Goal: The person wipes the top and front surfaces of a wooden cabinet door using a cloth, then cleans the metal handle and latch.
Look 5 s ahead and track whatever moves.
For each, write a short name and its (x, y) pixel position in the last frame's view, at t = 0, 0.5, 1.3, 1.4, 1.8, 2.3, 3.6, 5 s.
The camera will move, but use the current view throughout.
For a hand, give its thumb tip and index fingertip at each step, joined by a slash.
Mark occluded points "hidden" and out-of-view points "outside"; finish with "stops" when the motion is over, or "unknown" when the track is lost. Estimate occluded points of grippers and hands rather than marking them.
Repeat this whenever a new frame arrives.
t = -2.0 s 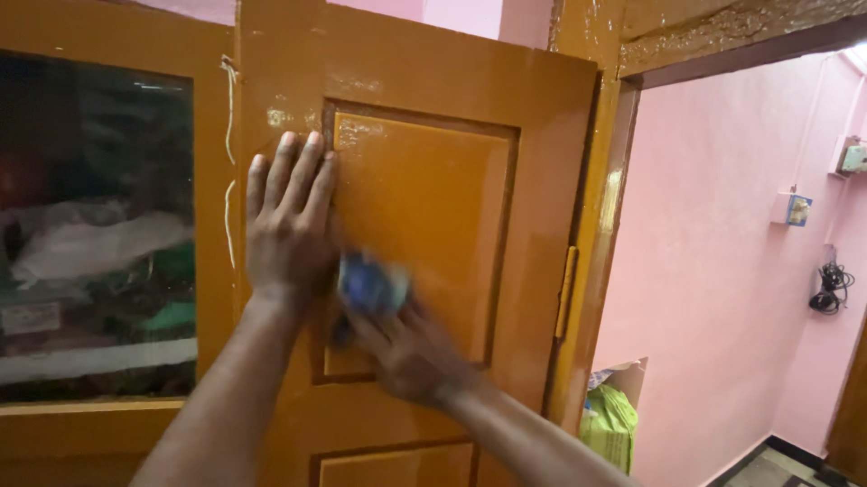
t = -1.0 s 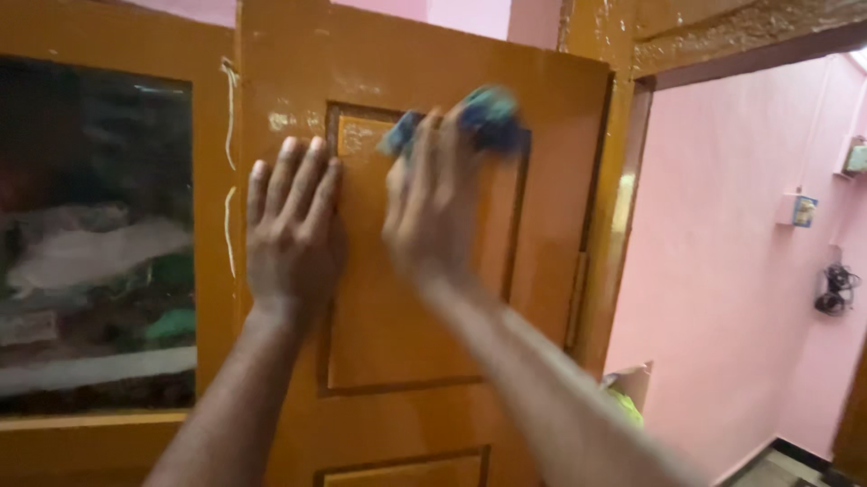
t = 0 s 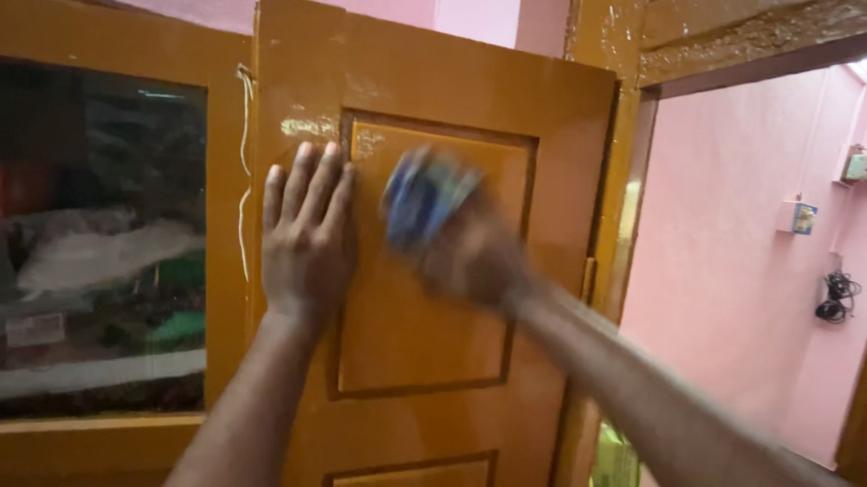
blue-green patterned cloth: (423, 200) (377, 328) (497, 115) (463, 171) (476, 147) (422, 277) (520, 101) (399, 321)
left hand: (340, 202)/(345, 164) (342, 210)/(347, 167) (365, 214)/(365, 179) (358, 211)/(360, 177) (354, 214)/(352, 178) (355, 209)/(352, 175) (350, 215)/(353, 178) (358, 213)/(361, 174)
right hand: (426, 229)/(425, 183) (373, 355)/(360, 323) (437, 178)/(452, 134) (411, 241)/(420, 195) (459, 189)/(456, 153) (431, 299)/(416, 278) (459, 153)/(480, 114) (392, 344)/(386, 307)

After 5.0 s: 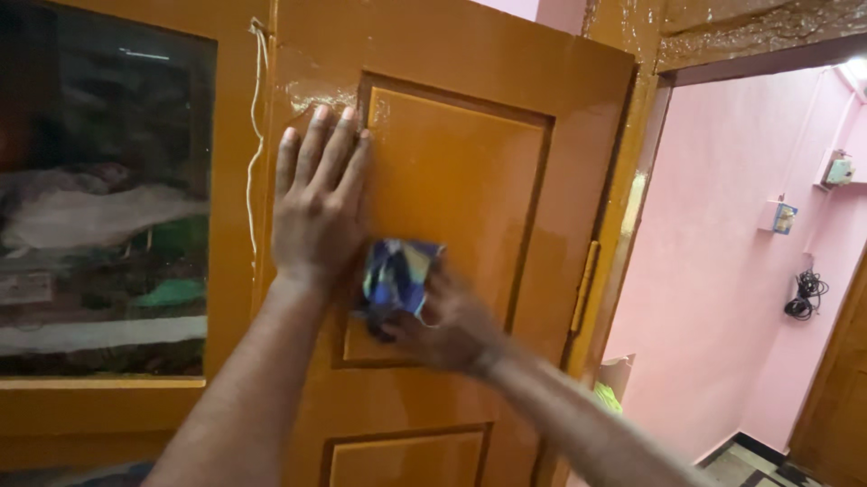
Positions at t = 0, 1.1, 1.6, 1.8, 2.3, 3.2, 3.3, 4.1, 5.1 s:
blue-green patterned cloth: (397, 281) (410, 262) (496, 115) (394, 289) (384, 295) (606, 67) (586, 119) (530, 283) (590, 170)
left hand: (360, 170)/(364, 129) (343, 150)/(345, 107) (363, 133)/(347, 78) (358, 127)/(341, 65) (362, 134)/(345, 70) (367, 147)/(349, 82) (369, 149)/(352, 86) (513, 156)/(505, 100) (548, 223)/(582, 149)
right hand: (389, 304)/(385, 267) (396, 296)/(386, 260) (451, 141)/(484, 97) (402, 249)/(405, 205) (388, 306)/(372, 274) (540, 105)/(567, 58) (526, 165)/(549, 121) (506, 298)/(520, 251) (563, 209)/(562, 192)

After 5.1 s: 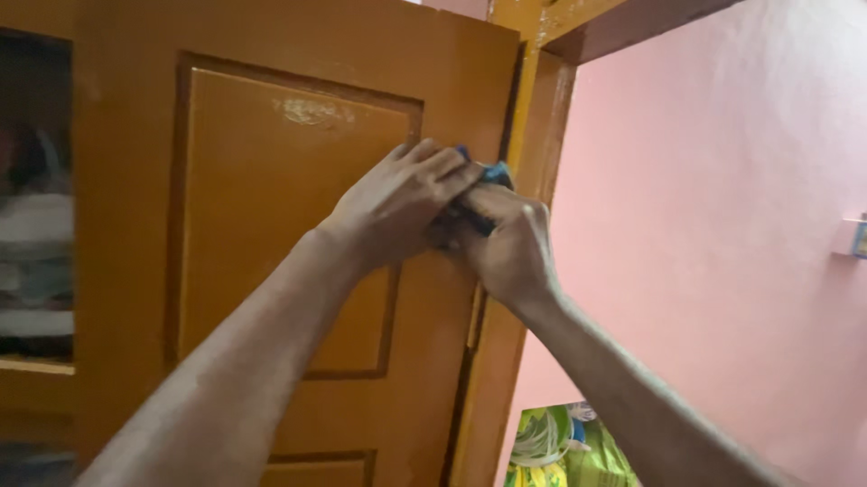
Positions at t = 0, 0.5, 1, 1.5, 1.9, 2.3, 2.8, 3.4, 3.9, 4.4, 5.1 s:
blue-green patterned cloth: (478, 189) (480, 129) (453, 31) (455, 23) (421, 128) (466, 50) (484, 11) (459, 8) (443, 4) (449, 51) (449, 15)
left hand: (447, 245)/(473, 168) (469, 150)/(489, 115) (386, 47)/outside (391, 46)/outside (380, 56)/outside (394, 81)/(375, 13) (402, 93)/(383, 19) (397, 89)/(372, 15) (381, 77)/(359, 6) (382, 80)/(362, 8) (375, 122)/(366, 86)
right hand: (445, 230)/(447, 212) (463, 145)/(488, 112) (438, 63)/outside (441, 27)/outside (417, 141)/(431, 106) (452, 74)/(475, 51) (476, 34)/(493, 3) (449, 35)/(461, 6) (445, 38)/outside (454, 84)/(444, 44) (456, 44)/(453, 7)

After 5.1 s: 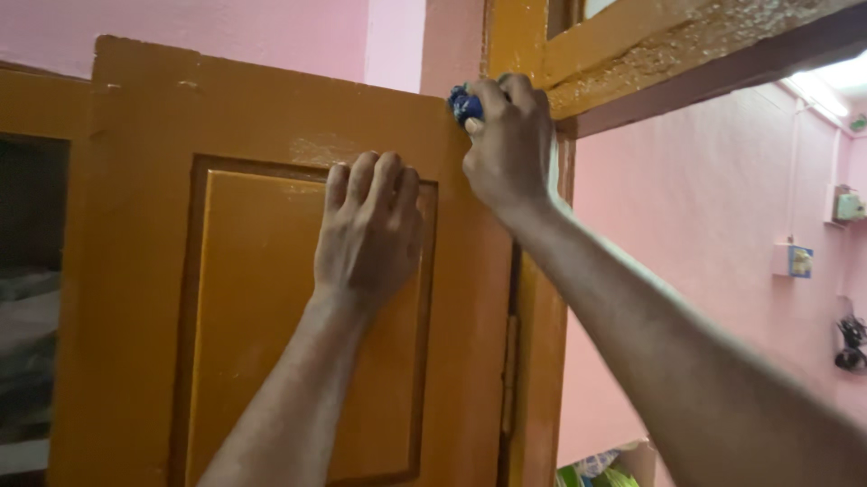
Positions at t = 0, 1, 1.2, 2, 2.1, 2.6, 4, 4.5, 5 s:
blue-green patterned cloth: (470, 104) (452, 244) (476, 107) (454, 235) (438, 338) (449, 241) (450, 360) (450, 253) (458, 187)
left hand: (414, 200)/(406, 169) (422, 184)/(404, 125) (418, 190)/(401, 134) (413, 230)/(396, 174) (412, 232)/(395, 176) (427, 246)/(405, 190) (429, 249)/(412, 193) (421, 272)/(402, 216) (422, 279)/(404, 220)
right hand: (477, 128)/(474, 98) (480, 248)/(460, 220) (475, 136)/(475, 112) (466, 271)/(455, 233) (462, 349)/(445, 312) (454, 272)/(447, 235) (457, 367)/(452, 339) (456, 281)/(448, 246) (452, 221)/(457, 195)

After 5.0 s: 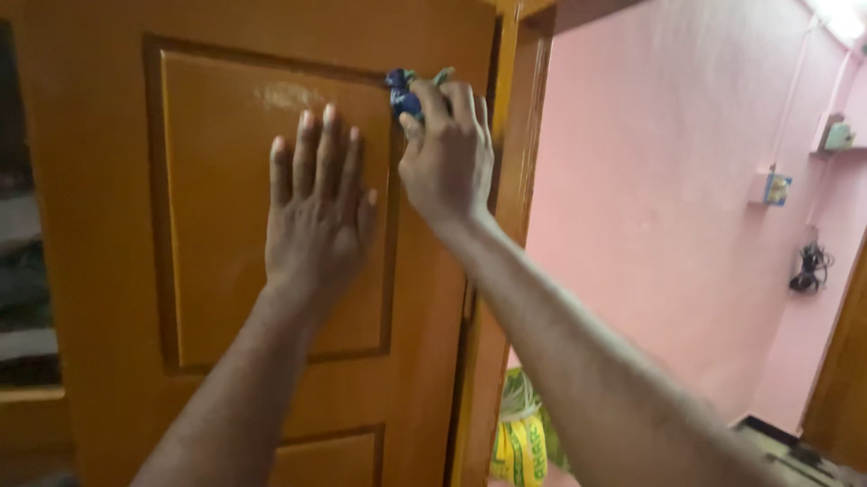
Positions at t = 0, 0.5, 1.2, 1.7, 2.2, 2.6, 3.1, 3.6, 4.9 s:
blue-green patterned cloth: (409, 96) (409, 139) (397, 108) (400, 180) (387, 348) (406, 126) (409, 101) (430, 140) (395, 324)
left hand: (370, 195)/(351, 132) (375, 193)/(355, 128) (367, 202)/(346, 140) (366, 198)/(345, 138) (370, 195)/(348, 134) (372, 201)/(352, 138) (369, 198)/(349, 135) (367, 200)/(346, 140) (378, 341)/(399, 278)
right hand: (403, 135)/(408, 105) (408, 181)/(405, 150) (398, 145)/(399, 115) (403, 195)/(399, 168) (408, 359)/(391, 324) (408, 167)/(407, 133) (406, 132)/(411, 107) (428, 168)/(427, 142) (394, 335)/(392, 306)

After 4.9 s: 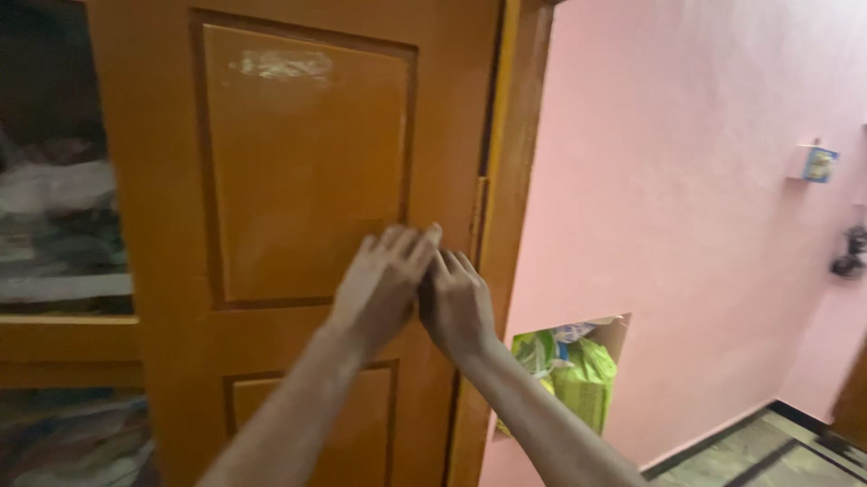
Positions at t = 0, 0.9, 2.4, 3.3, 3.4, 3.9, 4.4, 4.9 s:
blue-green patterned cloth: (427, 275) (303, 290) (339, 297) (384, 290) (338, 286) (345, 293) (353, 297) (380, 299)
left hand: (409, 290)/(433, 230) (276, 325)/(282, 295) (282, 336)/(297, 303) (274, 320)/(292, 282) (278, 320)/(295, 284) (281, 324)/(296, 287) (271, 325)/(289, 295) (272, 330)/(288, 299)
right hand: (425, 285)/(425, 257) (329, 319)/(318, 285) (355, 314)/(354, 292) (394, 306)/(385, 278) (345, 307)/(339, 281) (357, 310)/(353, 284) (358, 313)/(351, 293) (383, 317)/(378, 291)

